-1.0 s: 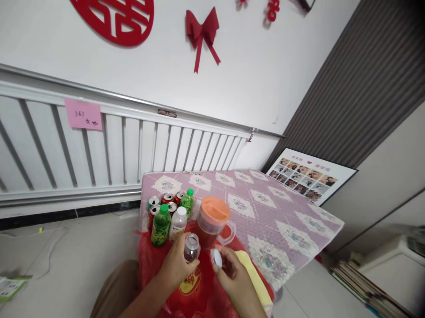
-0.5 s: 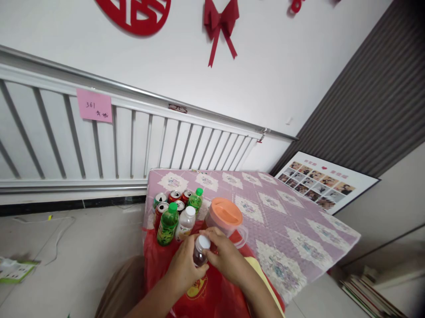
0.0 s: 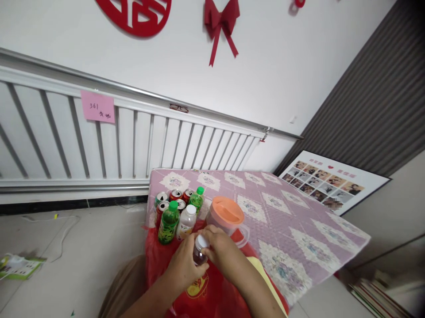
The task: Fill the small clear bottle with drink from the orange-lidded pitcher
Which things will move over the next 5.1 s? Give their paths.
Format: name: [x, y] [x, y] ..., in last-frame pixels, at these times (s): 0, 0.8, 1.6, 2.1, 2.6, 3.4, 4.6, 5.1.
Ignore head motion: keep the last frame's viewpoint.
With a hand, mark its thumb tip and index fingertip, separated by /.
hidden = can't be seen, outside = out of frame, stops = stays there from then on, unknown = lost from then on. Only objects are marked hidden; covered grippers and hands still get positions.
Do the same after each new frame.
small clear bottle: [199, 254] [198, 254] [198, 257] [198, 259] [198, 260] [198, 263] [200, 262] [203, 267]
rolled yellow towel: [267, 285] [267, 285] [267, 285] [267, 285] [267, 285] [263, 306] [249, 295] [271, 300]
right hand: [208, 250]/[196, 244] [199, 245]/[205, 240] [198, 248]/[203, 232] [197, 246]/[200, 232] [213, 257]/[216, 242] [262, 287]/[267, 274] [256, 278]/[257, 274] [244, 241]/[235, 262]

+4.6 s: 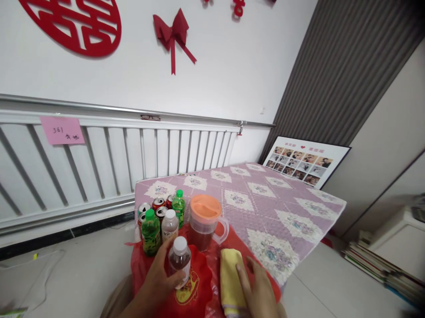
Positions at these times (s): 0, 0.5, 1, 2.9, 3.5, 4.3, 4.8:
small clear bottle: [180, 263] [178, 266] [178, 266] [180, 264] [179, 251] [178, 266] [178, 266]
rolled yellow towel: [233, 283] [240, 280] [240, 280] [173, 233] [180, 276] [199, 285] [203, 273]
left hand: [179, 270]/[173, 237] [158, 224]/[160, 250] [161, 226]/[163, 251] [183, 265]/[182, 244] [182, 248]/[183, 241] [180, 271]/[181, 239] [182, 267]/[177, 236]
right hand: [238, 265]/[241, 261] [214, 230]/[210, 254] [208, 229]/[204, 253] [190, 239]/[183, 220] [195, 284]/[184, 266] [202, 271]/[204, 257] [210, 264]/[221, 241]

